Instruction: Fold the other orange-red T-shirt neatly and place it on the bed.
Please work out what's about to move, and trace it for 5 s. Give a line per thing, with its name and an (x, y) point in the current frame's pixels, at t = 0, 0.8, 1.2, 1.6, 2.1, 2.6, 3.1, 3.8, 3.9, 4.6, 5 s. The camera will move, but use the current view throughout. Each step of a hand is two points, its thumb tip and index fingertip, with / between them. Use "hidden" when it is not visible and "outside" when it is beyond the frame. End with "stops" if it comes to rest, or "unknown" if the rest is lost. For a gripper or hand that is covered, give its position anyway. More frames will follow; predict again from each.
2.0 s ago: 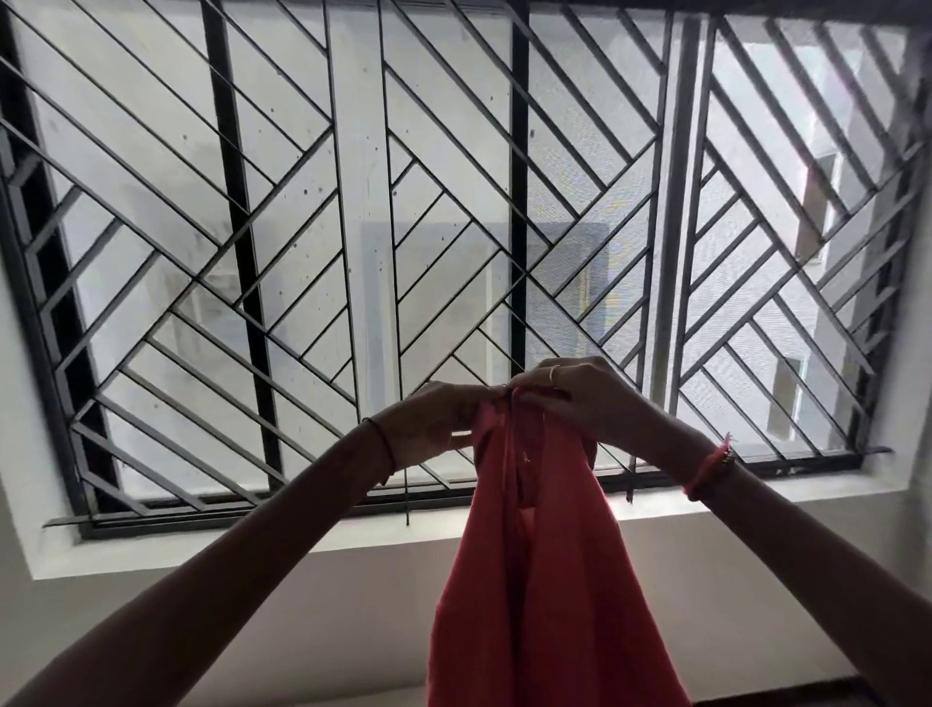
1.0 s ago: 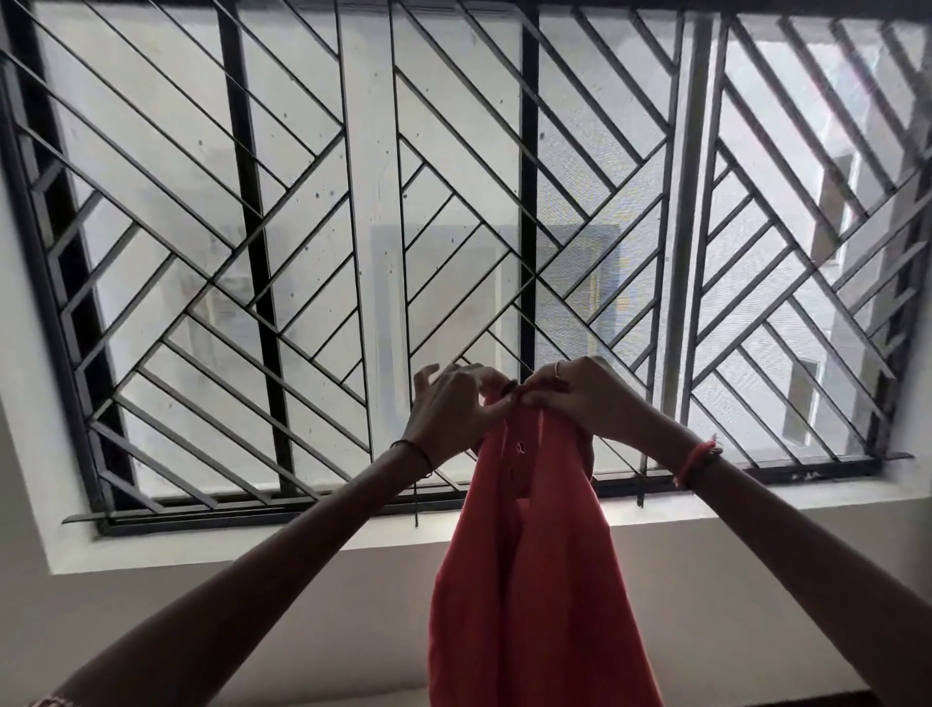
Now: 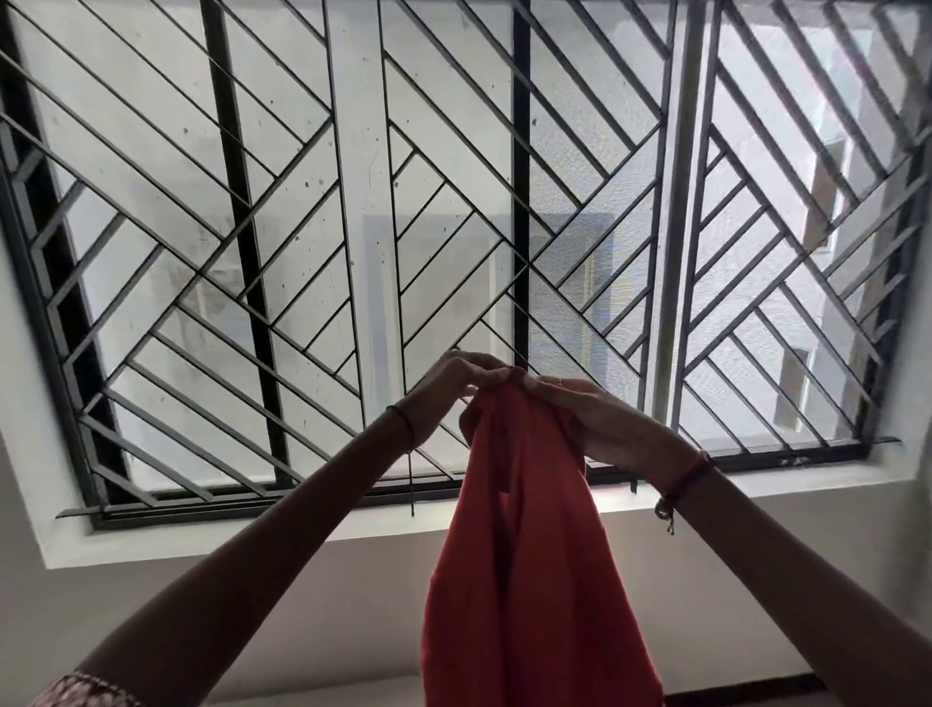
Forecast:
orange-red polo T-shirt: (532, 583) (503, 577) (508, 580) (513, 588) (514, 615) (512, 625) (505, 631) (507, 626) (507, 625) (515, 615) (546, 612)
right hand: (525, 382)/(502, 390) (492, 424)/(508, 418) (521, 438)/(516, 446) (507, 456)/(511, 458) (505, 463)/(495, 458) (497, 467)/(505, 473) (499, 479)/(502, 482) (503, 476)/(497, 476) (502, 475)/(495, 475) (511, 473)/(494, 470) (547, 466)/(524, 457)

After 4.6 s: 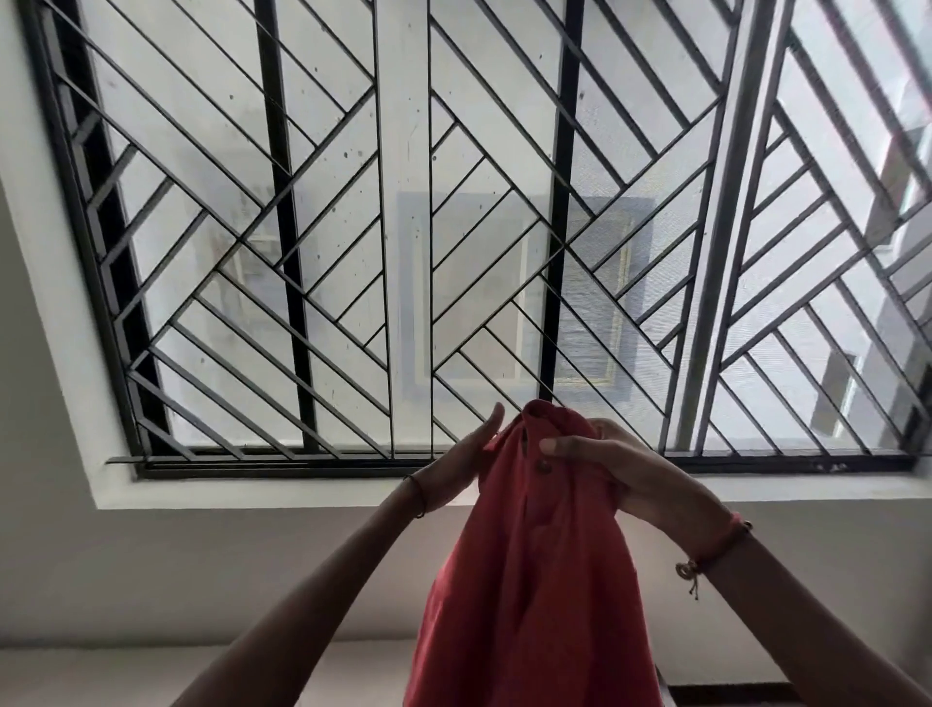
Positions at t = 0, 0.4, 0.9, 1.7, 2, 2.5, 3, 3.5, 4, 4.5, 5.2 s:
orange-red polo T-shirt: (536, 590) (569, 590) (575, 579) (462, 591) (499, 608) (551, 617) (514, 588) (495, 573) (499, 573) (510, 574) (531, 589)
left hand: (502, 407)/(544, 425) (501, 432)/(519, 451) (496, 442)/(499, 465) (539, 369)/(520, 393) (529, 404)/(515, 426) (502, 455)/(504, 463) (510, 454)/(498, 453) (509, 365)/(514, 392) (530, 410)/(509, 422) (491, 402)/(472, 410) (491, 423)/(476, 424)
right hand: (543, 451)/(525, 448) (581, 447)/(556, 437) (589, 433)/(564, 414) (524, 461)/(511, 441) (513, 459)/(502, 448) (539, 432)/(528, 442) (556, 415)/(546, 412) (538, 410)/(535, 386) (583, 512)/(562, 452) (618, 492)/(611, 460) (577, 438)/(589, 431)

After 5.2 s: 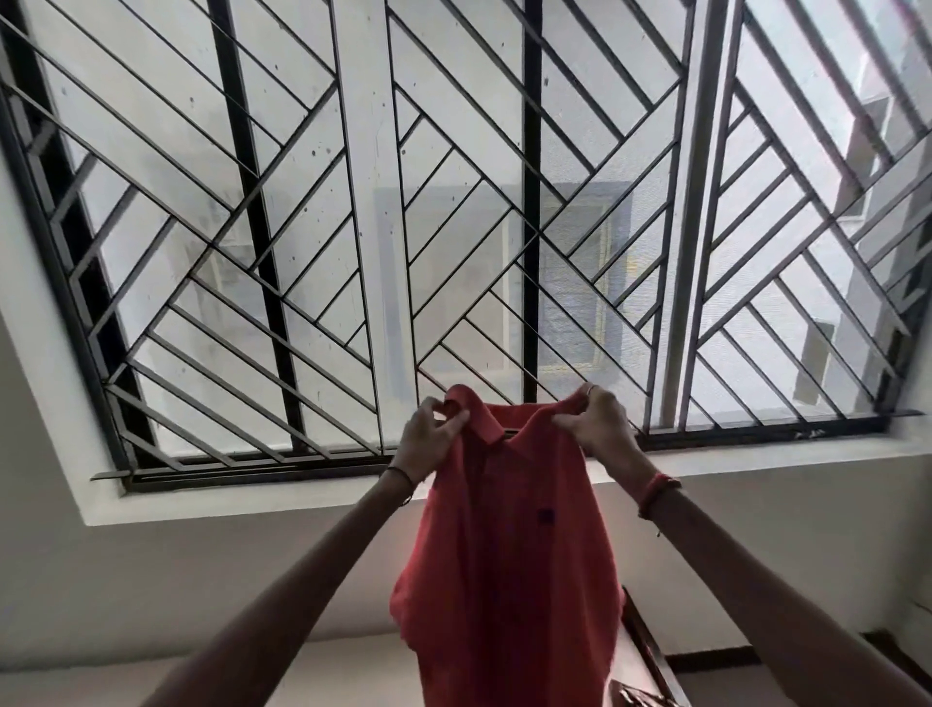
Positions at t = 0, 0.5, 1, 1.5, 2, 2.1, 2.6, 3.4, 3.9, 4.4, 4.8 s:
orange-red polo T-shirt: (513, 568) (527, 604) (520, 610) (538, 588) (524, 551) (517, 548) (490, 521) (500, 507) (490, 507) (475, 492) (465, 484)
left hand: (467, 411)/(452, 413) (509, 466)/(502, 459) (508, 463)/(501, 453) (532, 431)/(520, 373) (535, 384)/(533, 391) (528, 376)/(537, 377) (475, 341)/(479, 347) (482, 295)/(495, 282) (486, 300)/(496, 290) (466, 277)/(466, 269) (463, 281)/(455, 284)
right hand: (551, 419)/(563, 412) (511, 438)/(519, 435) (503, 442)/(504, 437) (534, 421)/(515, 411) (542, 377)/(545, 352) (542, 401)/(551, 365) (545, 465)/(542, 458) (575, 444)/(559, 421) (516, 441)/(537, 412) (574, 516)/(529, 442) (566, 504)/(555, 499)

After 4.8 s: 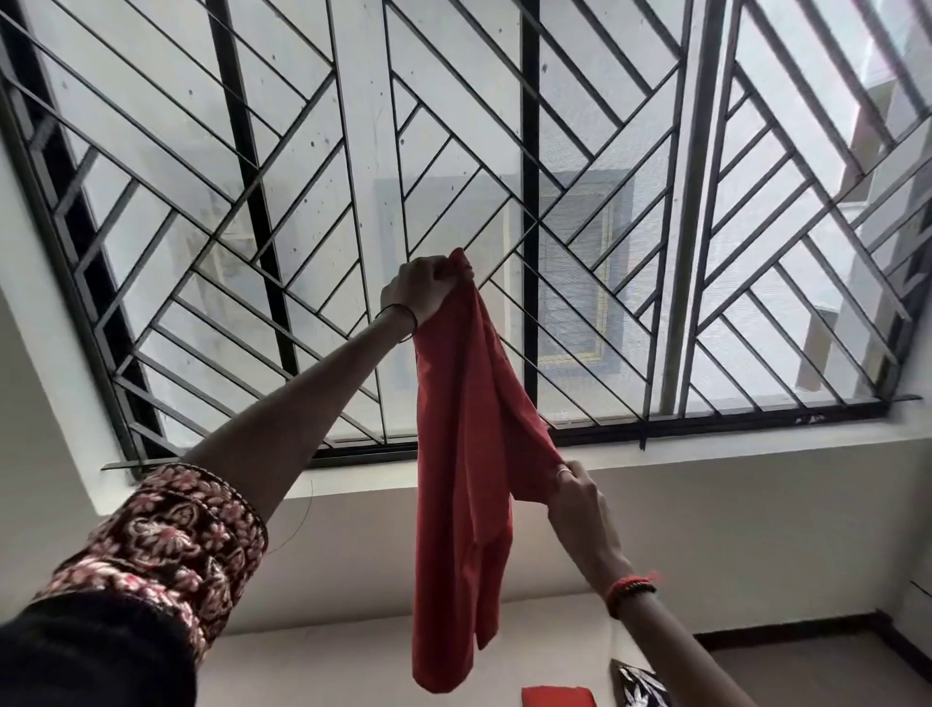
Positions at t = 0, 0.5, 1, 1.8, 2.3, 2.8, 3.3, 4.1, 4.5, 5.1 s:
orange-red polo T-shirt: (466, 466) (475, 475) (455, 493) (424, 525) (416, 569) (419, 526) outside outside outside outside
left hand: (463, 268)/(455, 271) (475, 274)/(459, 277) (381, 360)/(393, 349) (351, 393)/(374, 391) (377, 435)/(381, 430) (352, 492)/(359, 477) outside outside outside outside
right hand: (566, 485)/(554, 481) (519, 509)/(514, 507) (611, 431)/(595, 440) (593, 440)/(577, 434) (547, 502)/(534, 492) (549, 513)/(547, 506) outside outside outside outside

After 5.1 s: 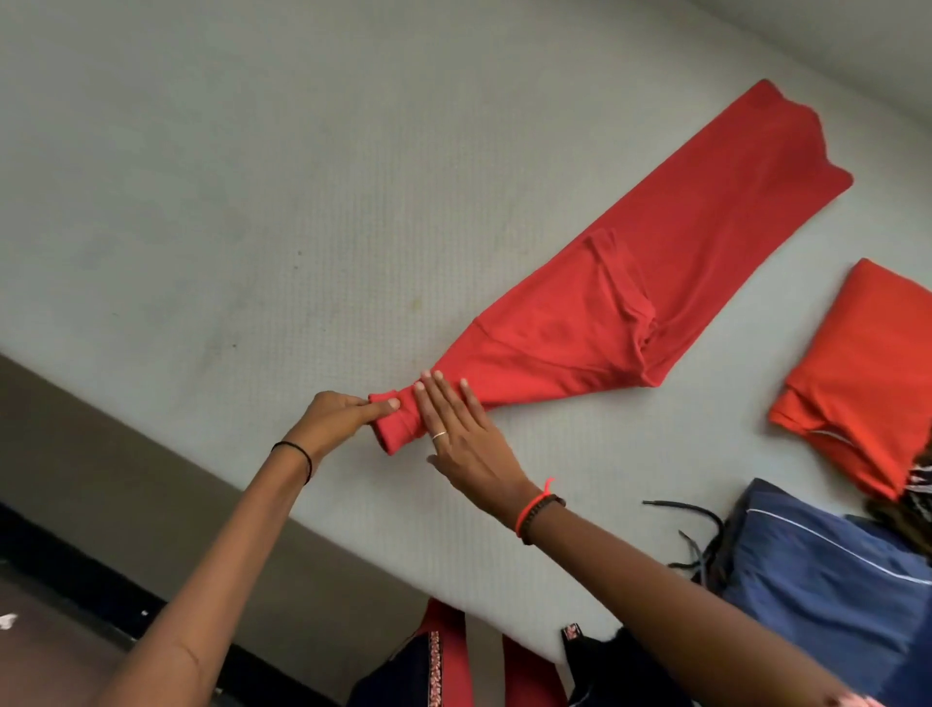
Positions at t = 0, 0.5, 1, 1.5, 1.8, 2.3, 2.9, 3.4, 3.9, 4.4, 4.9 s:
orange-red polo T-shirt: (626, 277) (635, 303) (661, 305) (647, 303) (648, 298) (645, 295) (652, 309) (641, 309) (652, 299) stops
left hand: (395, 401)/(388, 411) (444, 358)/(445, 395) (512, 342)/(509, 397) (512, 384)/(489, 386) (504, 377)/(473, 376) (531, 378)/(514, 377) (623, 387)/(595, 351) (620, 320)/(603, 303) (602, 283)/(577, 309) (517, 321)/(533, 322) (510, 319)/(545, 327)
right hand: (434, 452)/(427, 386) (450, 471)/(463, 426) (560, 381)/(550, 371) (581, 328)/(587, 342) (586, 329)/(648, 319) (547, 359)/(580, 314) (595, 372)/(583, 352) (629, 342)/(615, 349) (708, 349)/(695, 354) (580, 375)/(601, 303) (581, 378)/(602, 291)

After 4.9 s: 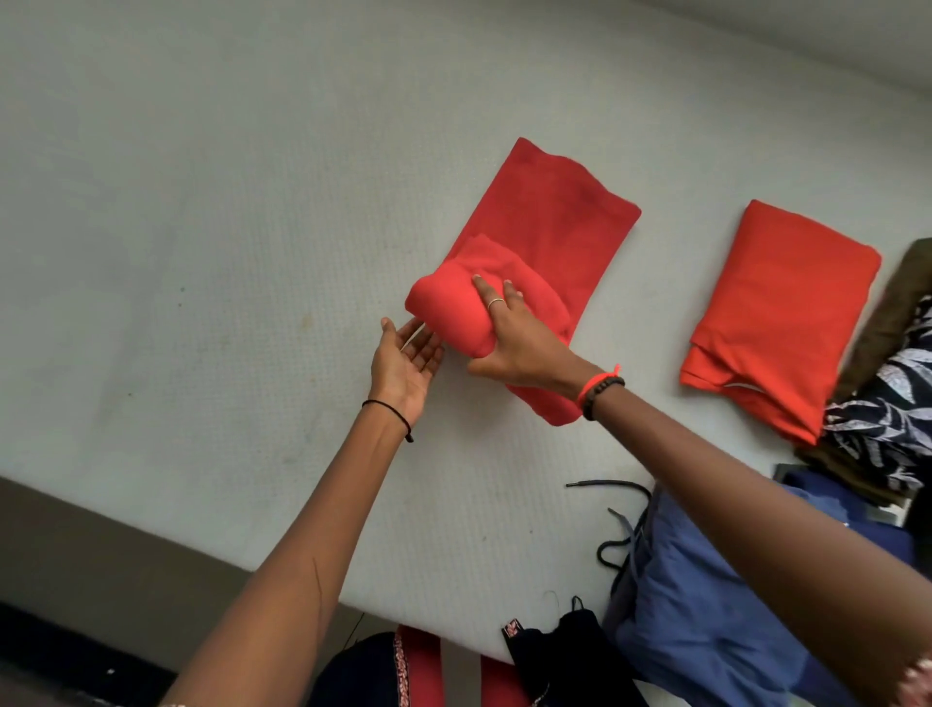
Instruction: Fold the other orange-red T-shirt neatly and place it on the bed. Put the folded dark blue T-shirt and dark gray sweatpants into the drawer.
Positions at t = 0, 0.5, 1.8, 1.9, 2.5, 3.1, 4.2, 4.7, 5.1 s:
orange-red polo T-shirt: (524, 270) (545, 253) (640, 326) (702, 327) (818, 307) (820, 317) stops
left hand: (391, 319)/(429, 321) (440, 329)/(472, 337) (637, 273)/(622, 285) (721, 267)/(690, 278) (804, 304)/(744, 263) (785, 359)/(727, 308) (894, 651)/(863, 631) outside/(900, 637) (891, 635)/(850, 583)
right hand: (468, 367)/(479, 274) (552, 236)/(530, 240) (738, 303)/(655, 313) (808, 310)/(719, 313) (901, 295)/(881, 291) (908, 308)/(910, 335) outside outside (911, 638)/(895, 610)

